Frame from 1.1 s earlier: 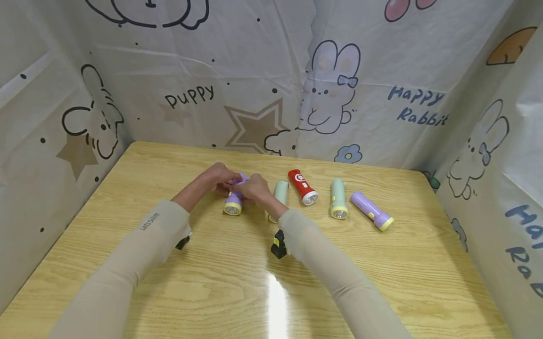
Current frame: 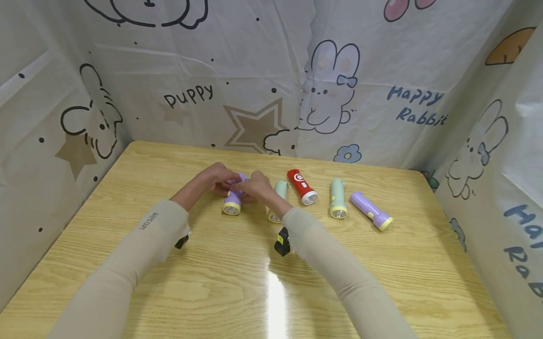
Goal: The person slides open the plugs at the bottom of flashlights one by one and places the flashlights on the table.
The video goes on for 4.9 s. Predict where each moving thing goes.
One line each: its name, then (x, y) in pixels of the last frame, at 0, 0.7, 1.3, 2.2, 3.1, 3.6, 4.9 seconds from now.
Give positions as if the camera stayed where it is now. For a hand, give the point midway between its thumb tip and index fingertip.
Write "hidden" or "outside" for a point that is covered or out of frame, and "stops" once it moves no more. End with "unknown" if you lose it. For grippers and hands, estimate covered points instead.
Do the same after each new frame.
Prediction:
right hand: (235, 187) (241, 185) (248, 181) (265, 179) (275, 180) (278, 182) (275, 189)

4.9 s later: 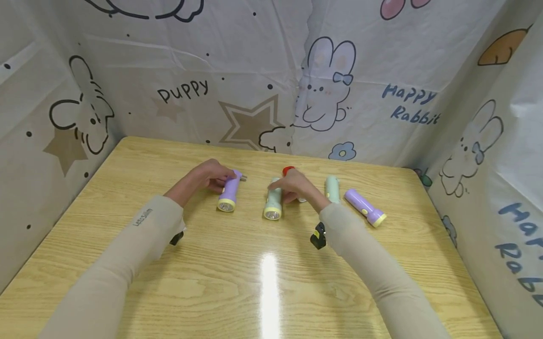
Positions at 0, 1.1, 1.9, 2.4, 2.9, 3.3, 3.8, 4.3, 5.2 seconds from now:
pale green flashlight with yellow rim: (274, 199) (275, 199) (277, 198) (277, 196) (277, 192) (277, 187) (279, 180) (281, 175) (285, 169)
left hand: (227, 177) (227, 177) (226, 177) (223, 172) (222, 165) (225, 159) (229, 152) (238, 148) (248, 145)
right hand: (270, 186) (270, 187) (270, 187) (269, 185) (270, 182) (270, 180) (271, 175) (271, 172) (275, 162)

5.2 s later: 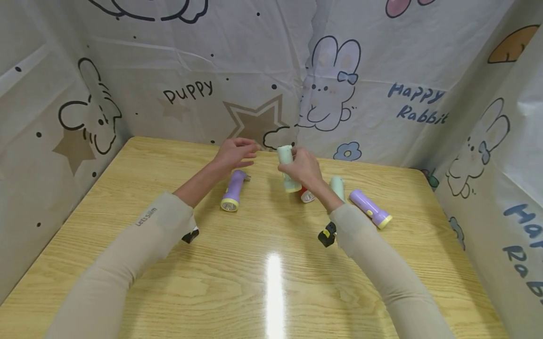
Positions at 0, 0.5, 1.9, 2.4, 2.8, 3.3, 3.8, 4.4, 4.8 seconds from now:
pale green flashlight with yellow rim: (288, 169) (287, 168) (281, 164) stops
left hand: (252, 146) (256, 145) (266, 148) stops

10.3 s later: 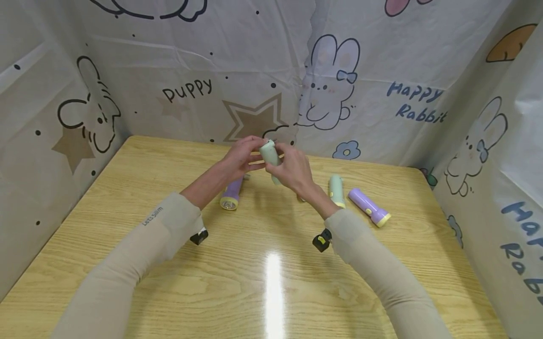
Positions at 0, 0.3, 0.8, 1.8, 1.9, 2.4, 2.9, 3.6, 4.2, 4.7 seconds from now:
pale green flashlight with yellow rim: (272, 162) (272, 162) (272, 163) (275, 166) (275, 166) (275, 168) (274, 172) (274, 175) (273, 177) (273, 181)
left hand: (261, 143) (261, 144) (261, 144) (266, 147) (266, 148) (266, 151) (266, 154) (266, 157) (266, 161) (267, 165)
right hand: (265, 157) (264, 158) (264, 159) (266, 159) (266, 159) (266, 160) (266, 163) (265, 167) (265, 172) (269, 174)

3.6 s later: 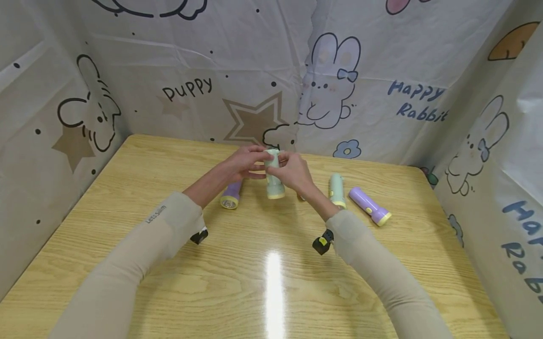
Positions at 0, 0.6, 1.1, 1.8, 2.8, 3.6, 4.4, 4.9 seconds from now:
pale green flashlight with yellow rim: (274, 174) (274, 176) (273, 180) (272, 183) (268, 189) stops
left hand: (266, 156) (267, 160) (267, 164) (268, 169) (263, 174) (262, 175) stops
right hand: (265, 166) (266, 171) (269, 173) (268, 177) (264, 182) stops

